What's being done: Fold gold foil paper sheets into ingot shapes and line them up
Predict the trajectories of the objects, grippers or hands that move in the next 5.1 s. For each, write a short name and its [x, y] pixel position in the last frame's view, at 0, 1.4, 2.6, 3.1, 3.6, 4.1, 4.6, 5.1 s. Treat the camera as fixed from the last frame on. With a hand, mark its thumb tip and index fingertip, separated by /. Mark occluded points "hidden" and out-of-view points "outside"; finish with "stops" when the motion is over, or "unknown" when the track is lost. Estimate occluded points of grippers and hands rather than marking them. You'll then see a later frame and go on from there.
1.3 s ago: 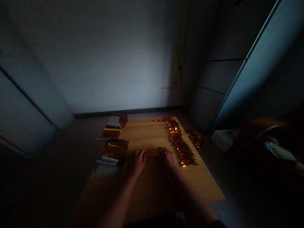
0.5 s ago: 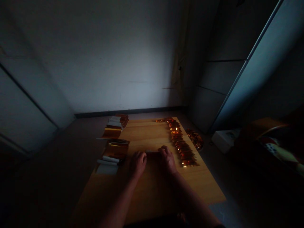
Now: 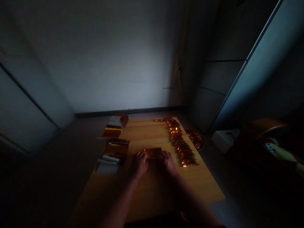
left hand: [144, 160]/[148, 159] [146, 153]/[146, 155] [150, 155]/[152, 157] [147, 162]/[150, 161] [146, 164]/[151, 158] [146, 164]/[150, 158] [145, 159]/[149, 154] [149, 159]/[149, 152]
right hand: [157, 159]/[155, 158] [160, 153]/[160, 153] [158, 153]/[156, 154] [157, 154]/[157, 153] [156, 155]/[158, 152] [161, 152]/[158, 152] [157, 160]/[157, 162] [157, 157]/[157, 155]

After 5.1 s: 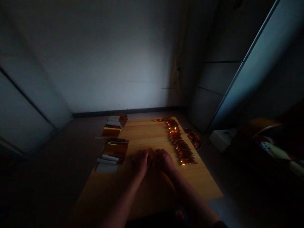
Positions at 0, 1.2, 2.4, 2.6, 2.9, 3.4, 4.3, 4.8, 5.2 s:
left hand: [149, 159]/[149, 151] [152, 163]/[152, 157] [154, 165]/[152, 160] [151, 163]/[152, 159] [150, 161]/[152, 160] [149, 161]/[151, 161] [147, 163]/[151, 162] [145, 161]/[149, 155] [147, 163]/[150, 163]
right hand: [157, 157]/[156, 154] [162, 154]/[156, 146] [160, 154]/[157, 145] [160, 156]/[157, 148] [158, 158]/[156, 151] [157, 158]/[153, 154] [156, 158]/[154, 160] [158, 155]/[155, 155] [159, 155]/[156, 153]

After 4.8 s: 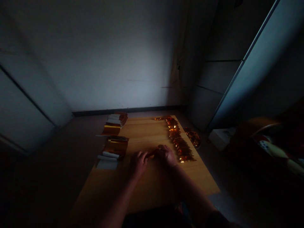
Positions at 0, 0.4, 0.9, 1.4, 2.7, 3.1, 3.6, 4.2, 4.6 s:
left hand: [145, 158]/[148, 153] [147, 160]/[150, 160] [148, 160]/[150, 160] [147, 161]/[149, 162] [148, 160]/[149, 162] [148, 161]/[149, 162] [149, 160]/[149, 159] [147, 160]/[150, 151] [144, 159]/[148, 155]
right hand: [158, 153]/[155, 152] [159, 153]/[155, 151] [151, 152]/[149, 152] [157, 145]/[155, 145] [155, 149]/[155, 139] [156, 148]/[156, 142] [159, 147]/[158, 143] [156, 154]/[152, 143] [154, 153]/[151, 144]

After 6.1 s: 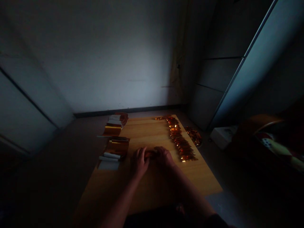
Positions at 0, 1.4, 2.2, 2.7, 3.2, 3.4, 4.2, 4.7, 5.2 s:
left hand: [146, 157]/[146, 147] [142, 157]/[141, 145] [142, 158]/[141, 146] [142, 161]/[145, 153] [138, 164]/[145, 160] [137, 165]/[146, 161] [141, 164]/[146, 164] [145, 163]/[145, 166] [144, 163]/[146, 164]
right hand: [157, 157]/[154, 149] [152, 156]/[153, 151] [155, 155]/[154, 151] [159, 158]/[154, 154] [158, 157]/[154, 157] [157, 160]/[154, 160] [155, 165]/[150, 162] [156, 157]/[155, 155] [154, 151]/[152, 150]

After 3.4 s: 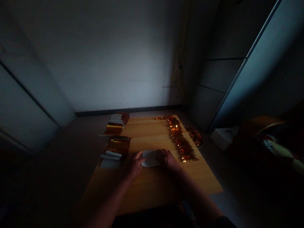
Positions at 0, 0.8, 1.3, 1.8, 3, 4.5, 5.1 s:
left hand: [138, 164]/[146, 160] [141, 163]/[146, 164] [145, 162]/[146, 166] [145, 162]/[147, 163] [146, 162]/[150, 160] [151, 167]/[152, 164] [148, 169]/[152, 166]
right hand: [158, 160]/[155, 160] [156, 164]/[150, 161] [156, 157]/[156, 154] [154, 150]/[153, 149] [155, 162]/[155, 160] [157, 165]/[157, 165] [157, 163]/[158, 163]

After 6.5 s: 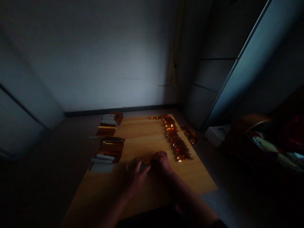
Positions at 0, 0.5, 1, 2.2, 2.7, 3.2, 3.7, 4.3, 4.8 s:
gold foil paper sheet: [148, 163] [147, 164] [148, 164] [149, 161] [149, 157] stops
left hand: [143, 173]/[150, 167] [143, 174]/[148, 169] [144, 174]/[148, 171] [145, 167]/[148, 167] [147, 162]/[150, 160] [148, 160]/[150, 157] stops
right hand: [152, 161]/[152, 162] [153, 160]/[152, 162] [153, 161]/[151, 162] [153, 163]/[151, 162] [155, 160]/[153, 161] [155, 160]/[152, 160] [153, 156]/[149, 156] [153, 160]/[150, 161] [151, 160]/[150, 162]

